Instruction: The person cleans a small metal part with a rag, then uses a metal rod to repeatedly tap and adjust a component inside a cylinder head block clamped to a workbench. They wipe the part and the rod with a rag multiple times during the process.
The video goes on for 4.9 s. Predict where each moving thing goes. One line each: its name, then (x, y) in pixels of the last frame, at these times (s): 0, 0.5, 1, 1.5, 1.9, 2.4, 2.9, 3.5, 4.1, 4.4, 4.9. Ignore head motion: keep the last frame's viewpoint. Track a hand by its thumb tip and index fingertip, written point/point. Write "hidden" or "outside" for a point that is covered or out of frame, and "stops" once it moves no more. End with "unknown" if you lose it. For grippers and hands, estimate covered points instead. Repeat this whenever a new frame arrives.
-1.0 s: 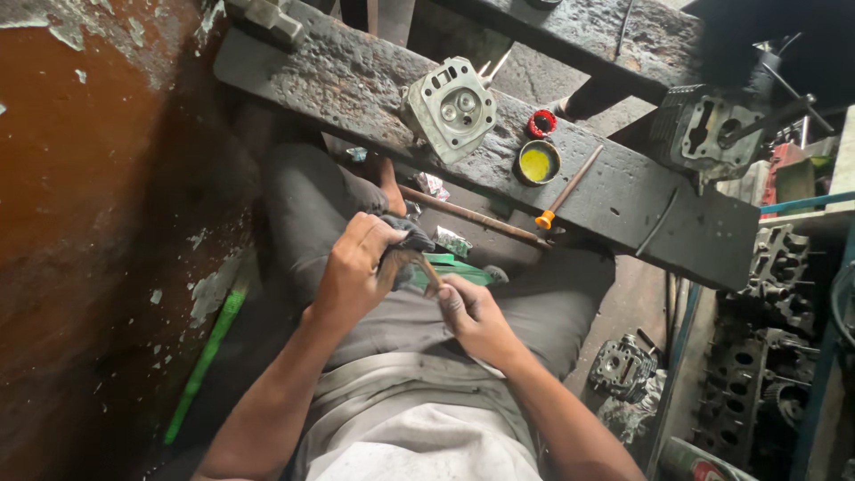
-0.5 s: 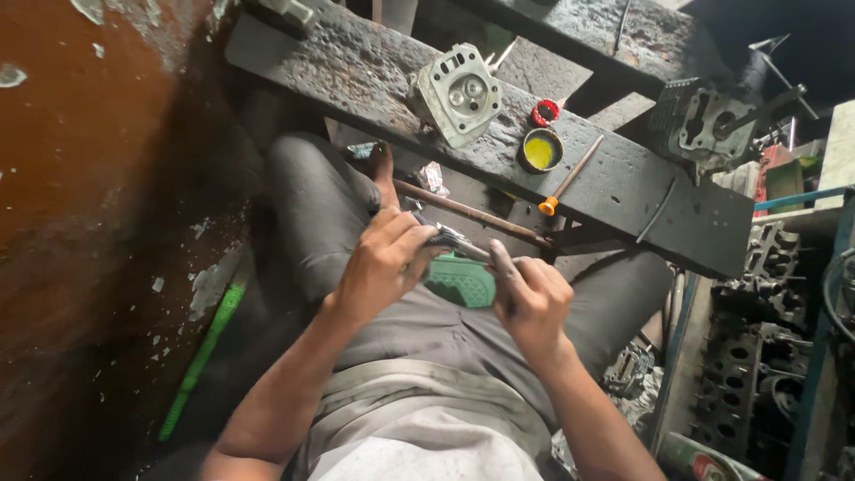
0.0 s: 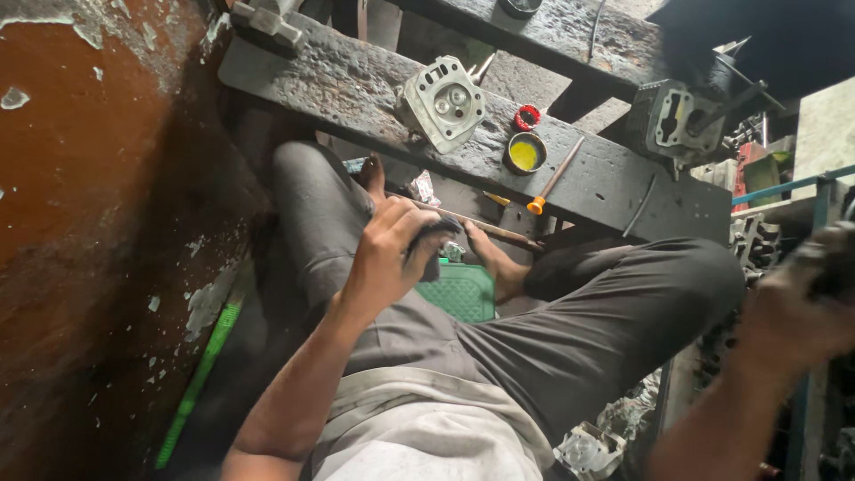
dark grey rag: (436, 238) (425, 192) (389, 208) (422, 241) (416, 217) (451, 140) (441, 140) (445, 149) (382, 108) (365, 112) (365, 112)
metal rod with round tip: (500, 224) (527, 196) (555, 165) (453, 278) (463, 262) (580, 224) (571, 204) (566, 207) (540, 129) (499, 109) (495, 107)
small silver cylinder head: (444, 103) (444, 103) (444, 103) (444, 103) (444, 103) (444, 103) (444, 103) (444, 103) (444, 103) (458, 81) (451, 79)
left hand: (446, 235)/(438, 218) (425, 196)/(417, 181) (378, 201)/(368, 188) (433, 251)/(418, 218) (424, 204)/(410, 197) (459, 121)/(445, 110) (463, 144)/(455, 113) (475, 149)/(461, 113) (392, 86)/(371, 71) (428, 90)/(418, 76) (432, 91)/(428, 78)
right hand: (807, 266)/(803, 251) (721, 255)/(719, 244) (587, 198)/(567, 179) (450, 279)/(441, 259) (482, 280)/(445, 252) (613, 237)/(566, 228) (582, 205)/(548, 212) (574, 207)/(543, 216) (519, 135)/(529, 122) (482, 116)/(478, 102) (474, 109)/(478, 99)

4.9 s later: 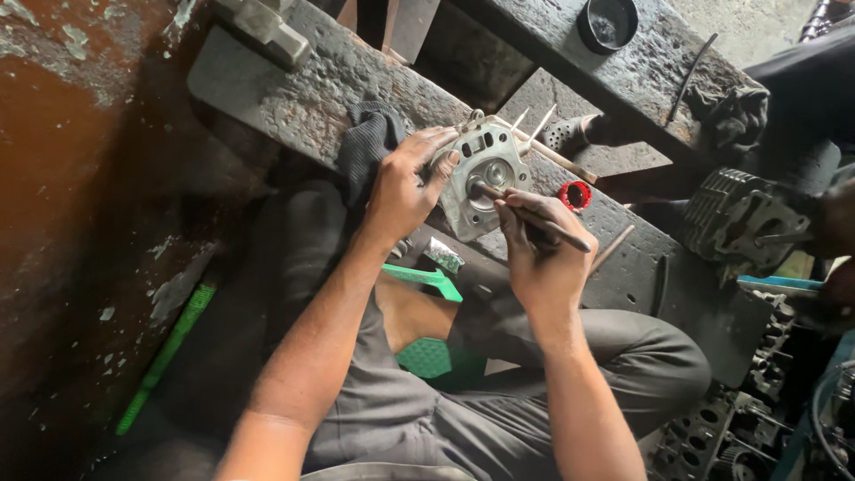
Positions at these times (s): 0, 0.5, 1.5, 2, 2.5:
metal rod with round tip: (530, 216) (528, 216) (564, 184) (551, 217) (551, 196)
right hand: (502, 209)/(511, 199) (497, 204)/(509, 195) (558, 190)/(567, 182) (548, 209)/(565, 214) (529, 213)/(537, 198)

